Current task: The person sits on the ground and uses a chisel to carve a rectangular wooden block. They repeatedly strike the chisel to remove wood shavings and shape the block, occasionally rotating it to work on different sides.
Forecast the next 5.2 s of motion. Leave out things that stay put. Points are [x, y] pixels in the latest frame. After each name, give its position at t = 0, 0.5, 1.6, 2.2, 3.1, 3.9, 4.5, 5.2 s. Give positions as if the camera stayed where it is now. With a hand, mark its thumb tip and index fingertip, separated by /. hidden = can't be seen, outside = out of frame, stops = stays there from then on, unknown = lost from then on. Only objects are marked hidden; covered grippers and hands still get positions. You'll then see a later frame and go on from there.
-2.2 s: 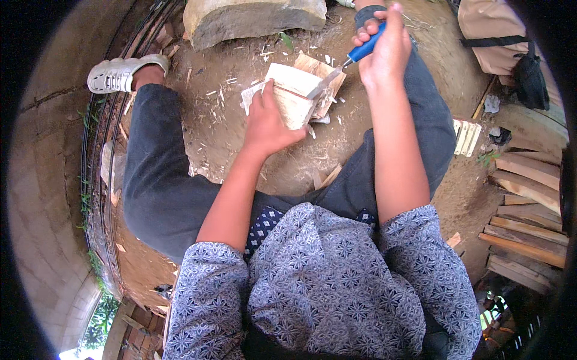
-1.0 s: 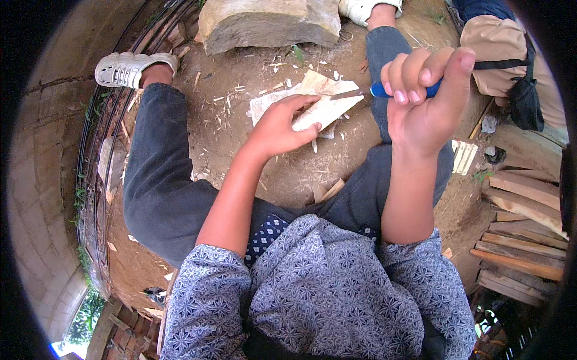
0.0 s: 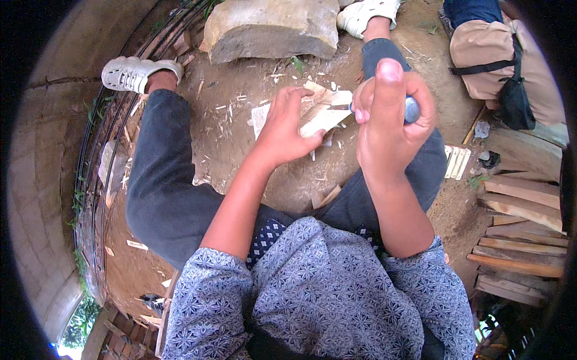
blue-handled chisel: [353, 107] [382, 98] hidden hidden hidden hidden [373, 98] [404, 108]
pale grooved wooden block: [323, 113] [315, 122] [315, 122] [315, 122] [315, 122] [315, 122] [325, 122] [334, 131]
left hand: [320, 129]/[311, 93] [371, 120]/[373, 99] [336, 85]/[339, 82] [302, 92]/[300, 77] [311, 85]/[307, 72] [322, 100]/[321, 82] [324, 136]/[299, 89] [331, 147]/[327, 115]
right hand: [373, 66]/[372, 99] [352, 69]/[359, 100] outside/[352, 12] outside/[209, 21] outside/[193, 15] [285, 55]/[292, 61] [412, 54]/[391, 49] [471, 99]/[451, 83]

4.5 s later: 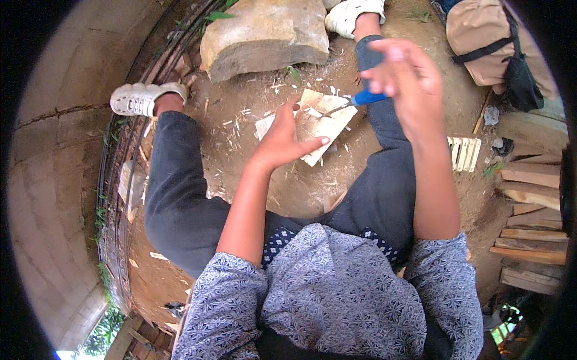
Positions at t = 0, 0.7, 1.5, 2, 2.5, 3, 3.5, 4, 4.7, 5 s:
blue-handled chisel: [357, 100] [391, 105] [384, 107] [372, 103] [386, 111] [393, 141] [320, 124] [277, 103] [285, 108] [284, 104]
pale grooved wooden block: [325, 128] [334, 136] [314, 127] [314, 127] [326, 126] [316, 108] [275, 105] stops
left hand: [324, 141]/[296, 98] [333, 152]/[326, 121] [304, 106]/[306, 116] [276, 107]/[277, 108] [331, 141]/[296, 113] [323, 131]/[291, 99] [277, 115]/[259, 106] [280, 118]/[254, 115] [263, 115]/[262, 117] [263, 114]/[261, 113]
right hand: [388, 47]/[368, 46] [462, 84]/[436, 70] [462, 81]/[432, 70] [440, 69]/[411, 67] [446, 81]/[417, 75] [430, 148]/[418, 136] [337, 129]/[331, 120] [285, 99]/[283, 94] [291, 111]/[290, 103] [288, 108]/[286, 99]

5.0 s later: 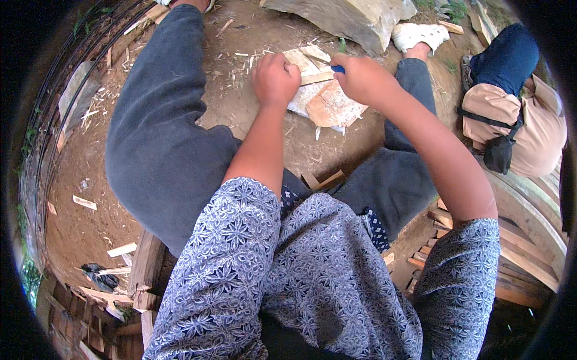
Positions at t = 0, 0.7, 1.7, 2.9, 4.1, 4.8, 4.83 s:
blue-handled chisel: [334, 68] [350, 75] [346, 73] [349, 70] [357, 77] [351, 68] [351, 68]
pale grooved wooden block: [307, 67] [308, 65] [304, 65] [298, 65] [293, 67] stops
left hand: [289, 65]/[285, 63] [287, 65]/[284, 63] [284, 67]/[278, 65] [279, 82]/[268, 73] [363, 79]/[360, 70] [362, 69]/[360, 62] [362, 69]/[360, 61]
right hand: [339, 75]/[337, 65] [357, 82]/[354, 72] [352, 80]/[347, 70] [351, 78]/[346, 65] [364, 86]/[355, 75] [358, 75]/[352, 69] [358, 75]/[352, 69]

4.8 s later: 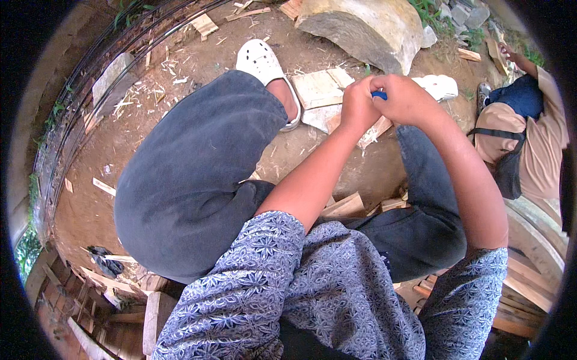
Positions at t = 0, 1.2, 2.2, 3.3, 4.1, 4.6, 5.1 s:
blue-handled chisel: [374, 94] [379, 99] [383, 94] [364, 84] [411, 80] [396, 106] [376, 114]
pale grooved wooden block: [321, 88] [321, 88] [321, 88] [341, 89] [321, 86] stops
left hand: [383, 95]/[383, 88] [386, 102]/[382, 91] [390, 95]/[383, 86] [360, 100]/[366, 78] [279, 39]/[276, 18] [376, 101]/[396, 60] [380, 126]/[378, 119]
right hand: [379, 100]/[375, 94] [382, 108]/[380, 99] [384, 100]/[385, 93] [365, 98]/[361, 90] [419, 93]/[415, 75] [407, 113]/[399, 101] [390, 123]/[390, 120]

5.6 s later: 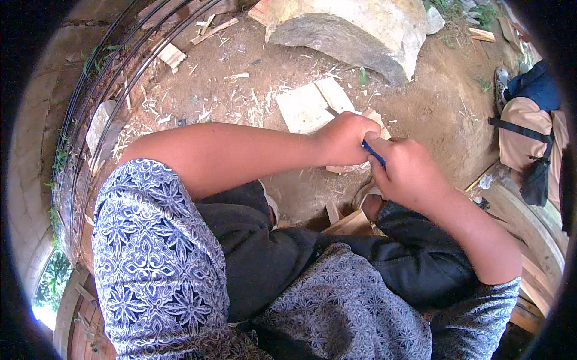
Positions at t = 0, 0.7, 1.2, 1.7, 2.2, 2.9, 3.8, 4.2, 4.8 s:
blue-handled chisel: [364, 143] [352, 124] [370, 130] [353, 127] [364, 119] [376, 131] [374, 130] [368, 129] [376, 135]
left hand: [372, 156]/[366, 146] [358, 139]/[364, 127] [295, 139]/[284, 93] [303, 135]/[286, 97] [300, 131]/[281, 96] [326, 101]/[317, 97] [318, 84]/[306, 90] [316, 100]/[299, 90] [318, 83]/[309, 89]
right hand: [378, 161]/[378, 152] [368, 141]/[362, 131] [391, 147]/[381, 135] [369, 146]/[367, 139] [373, 131]/[366, 115] [396, 149]/[395, 144] [393, 147]/[387, 139] [387, 148]/[381, 140] [400, 154]/[395, 148]

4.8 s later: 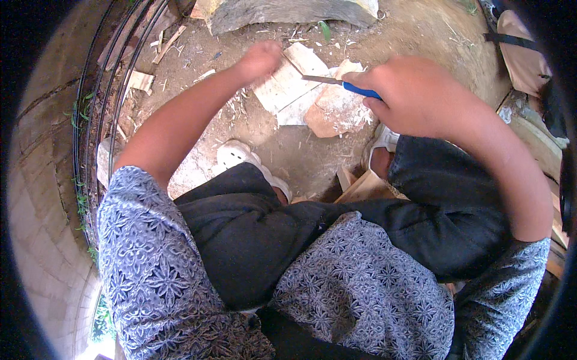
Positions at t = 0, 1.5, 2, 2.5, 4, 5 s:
blue-handled chisel: [347, 85] [322, 80] [318, 79] [324, 77] [323, 63] [320, 77]
left hand: [285, 52]/[280, 61] [285, 103]/[255, 80] [283, 103]/[257, 81] [281, 109]/[262, 86] [290, 107]/[275, 96] [292, 104]/[285, 91]
right hand: [381, 99]/[376, 94] [340, 85]/[344, 80] [341, 90]/[343, 84] [343, 82]/[333, 72] [329, 71]/[322, 60] [332, 87]/[323, 76]

